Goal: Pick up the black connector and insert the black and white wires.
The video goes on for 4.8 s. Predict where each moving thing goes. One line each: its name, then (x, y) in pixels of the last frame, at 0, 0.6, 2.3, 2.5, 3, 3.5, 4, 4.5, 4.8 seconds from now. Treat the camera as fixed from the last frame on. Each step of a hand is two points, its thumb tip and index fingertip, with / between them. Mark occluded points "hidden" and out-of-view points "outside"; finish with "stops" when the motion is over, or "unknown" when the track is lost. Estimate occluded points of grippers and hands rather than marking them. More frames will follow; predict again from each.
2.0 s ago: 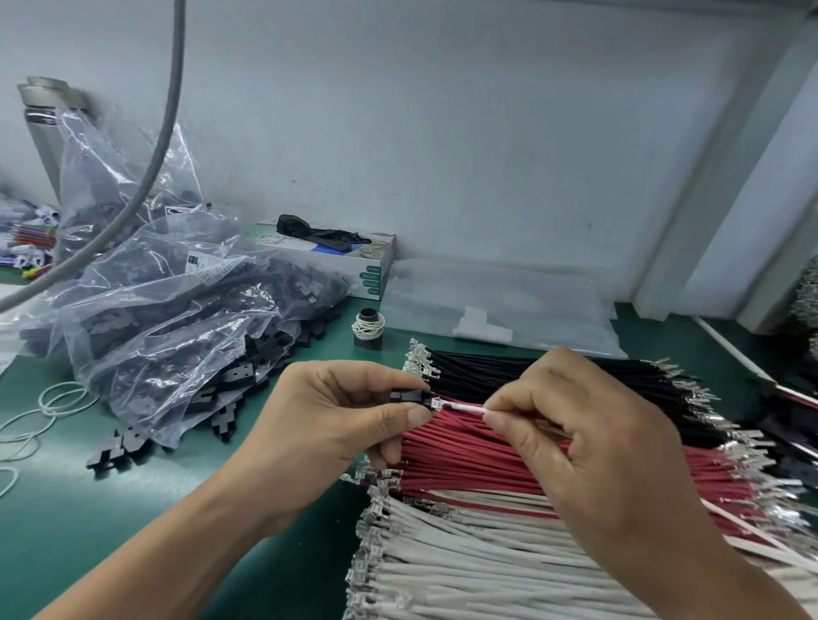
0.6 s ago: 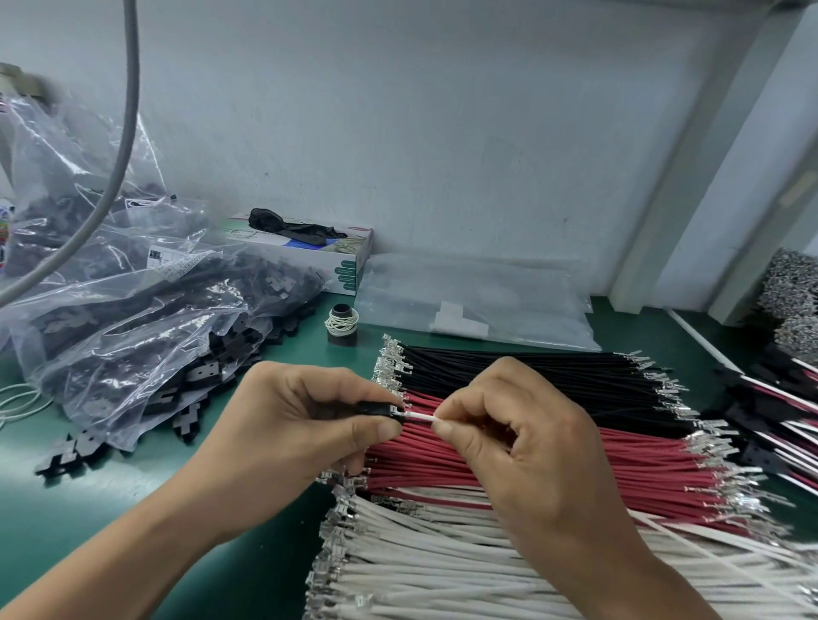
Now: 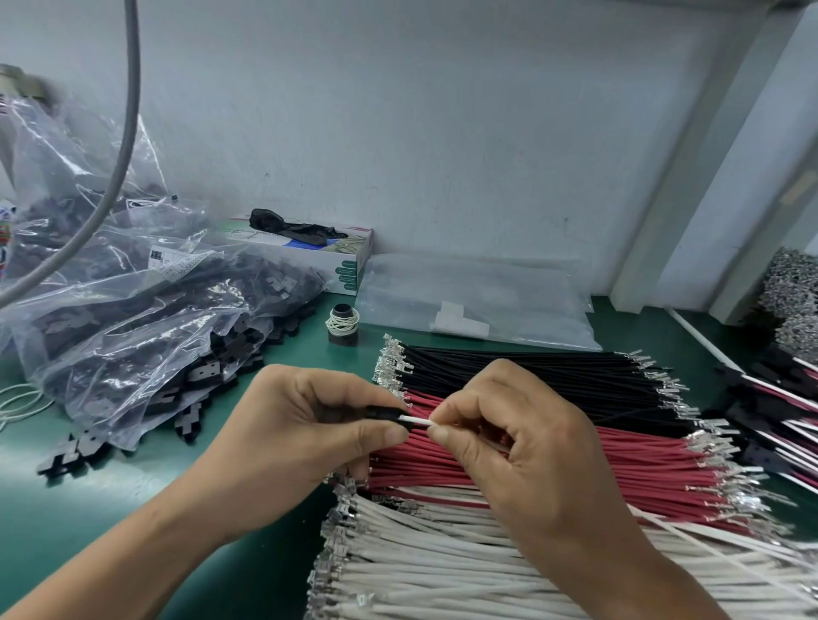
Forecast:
black connector with black and red wires: (383, 414) (386, 432) hidden hidden hidden hidden hidden hidden hidden
white wire: (417, 422) (411, 439) hidden hidden hidden hidden hidden hidden hidden
black connector: hidden hidden (222, 371) (241, 349) (292, 380) (297, 369) (364, 388) (394, 411) (396, 412)
black wire: hidden hidden hidden hidden hidden (484, 308) (477, 392) (641, 444) (642, 444)
left hand: (402, 446)/(406, 416) (402, 451)/(412, 429) (218, 394)/(227, 362) (254, 367)/(253, 339) (317, 388)/(324, 366) (321, 384)/(335, 350) (378, 414)/(383, 375) (404, 443)/(406, 402) (406, 445)/(407, 405)
right hand: (431, 426)/(433, 431) (423, 431)/(434, 445) (713, 351)/(682, 341) (506, 339)/(486, 328) (453, 344)/(450, 349) (502, 312)/(501, 317) (499, 394)/(490, 390) (469, 405)/(459, 399) (467, 404)/(463, 403)

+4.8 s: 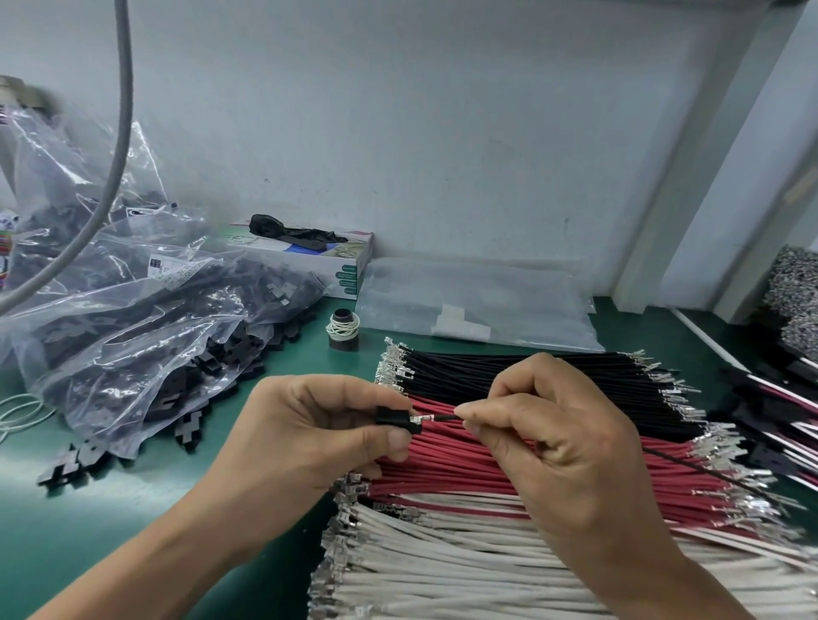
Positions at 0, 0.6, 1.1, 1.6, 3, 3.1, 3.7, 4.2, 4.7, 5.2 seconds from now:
black connector: (396, 419) (397, 429) (395, 423) (400, 419) (379, 387) (380, 388) (384, 396) (390, 415) (391, 408) (396, 412)
black wire: (647, 450) (633, 454) (624, 464) (620, 460) (429, 386) (429, 386) hidden hidden hidden hidden
red wire: hidden hidden hidden hidden (426, 406) (426, 406) (434, 402) (604, 446) (430, 411) (441, 416)
left hand: (406, 453)/(407, 412) (408, 458)/(411, 418) (410, 452)/(411, 411) (414, 444)/(414, 406) (368, 381)/(382, 384) (378, 380)/(383, 387) (373, 386)/(392, 395) (384, 401)/(392, 407) (395, 429)/(404, 401) (404, 427)/(411, 410)
right hand: (468, 411)/(465, 409) (452, 430)/(448, 428) (443, 430)/(436, 423) (443, 411)/(444, 407) (450, 406)/(432, 401) (450, 405)/(431, 402) (453, 397)/(434, 403) (444, 422)/(433, 424) (446, 413)/(450, 428) (457, 413)/(465, 421)

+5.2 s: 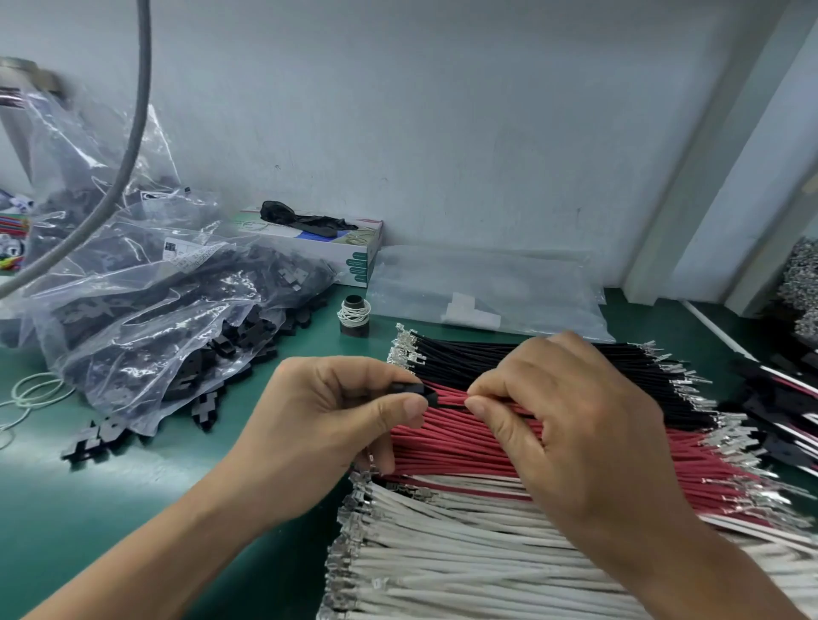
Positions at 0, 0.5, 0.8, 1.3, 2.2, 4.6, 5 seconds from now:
black connector: (412, 392) (394, 379) (392, 375) (392, 376) (403, 398) hidden hidden
red wire: (455, 398) (546, 409) (547, 408) (441, 387) hidden hidden hidden
white wire: hidden hidden (407, 479) (445, 397) (433, 404) hidden hidden
left hand: (420, 406)/(425, 391) (405, 391)/(407, 375) (404, 389)/(407, 370) (405, 397)/(408, 373) (416, 422)/(427, 395) (253, 418)/(264, 397) (303, 396)/(331, 350)
right hand: (471, 394)/(479, 402) (392, 529)/(397, 475) (412, 470)/(418, 459) (466, 411)/(450, 410) (449, 400)/(440, 403) (767, 349)/(740, 331) (448, 355)/(448, 352)

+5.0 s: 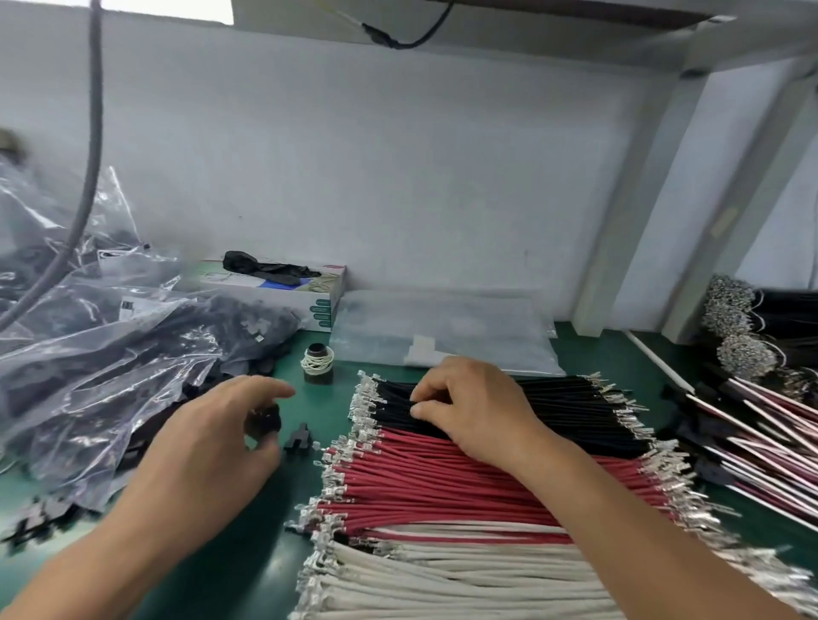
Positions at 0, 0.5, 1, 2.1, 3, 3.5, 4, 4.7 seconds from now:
black connector: (263, 419) (281, 415) (284, 410) (349, 444) (358, 459) (357, 449) (326, 414) (332, 412)
black wire: hidden (426, 367) (613, 348) (579, 463) (557, 481) (551, 481) (464, 402) (470, 402)
left hand: (264, 452)/(292, 403) (295, 436)/(313, 406) (301, 423)/(312, 398) (360, 474)/(367, 435) (368, 482)/(375, 449) (367, 471)/(374, 434) (340, 430)/(338, 398) (330, 422)/(334, 396)
right hand: (408, 400)/(408, 397) (437, 367)/(428, 370) (558, 191)/(552, 184) (427, 434)/(420, 433) (402, 445)/(403, 454) (396, 434)/(400, 439) (401, 455)/(400, 452) (417, 455)/(407, 445)

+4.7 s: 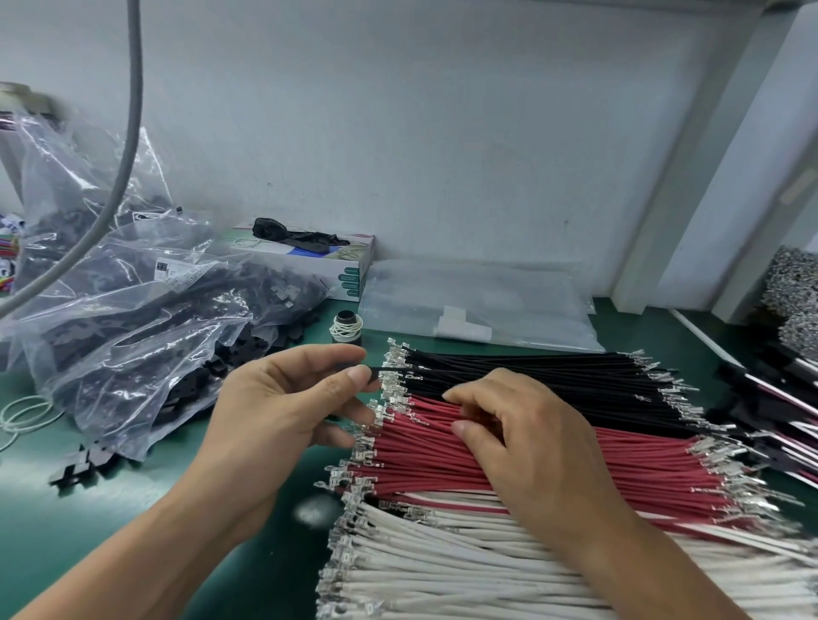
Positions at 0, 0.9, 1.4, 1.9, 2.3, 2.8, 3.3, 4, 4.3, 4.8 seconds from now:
black connector: (366, 375) (381, 383) (381, 382) (389, 398) (387, 401) (377, 379) (372, 396) stops
black wire: (511, 369) hidden hidden hidden hidden (444, 394) (451, 407) (471, 409) (535, 419) (427, 404)
red wire: hidden (429, 396) (436, 391) (420, 402) (429, 404) (444, 382) (471, 399) (484, 402) (541, 408) (431, 400)
white wire: hidden hidden hidden hidden hidden hidden hidden (461, 350) (707, 405) (655, 418)
left hand: (364, 383)/(367, 358) (372, 372)/(385, 379) (382, 374)/(389, 379) (404, 386)/(402, 391) (399, 424)/(400, 399) (396, 400)/(389, 381) (387, 414)/(384, 397) (385, 420)/(387, 399) (387, 423)/(391, 401) (392, 423)/(393, 402)
right hand: (451, 423)/(441, 412) (455, 399)/(439, 393) (461, 390)/(442, 389) (448, 400)/(434, 398) (453, 400)/(450, 403) (468, 395)/(472, 390) (471, 483)/(465, 456) (479, 353)/(468, 366) (580, 162)/(564, 179) (444, 392)/(441, 397)

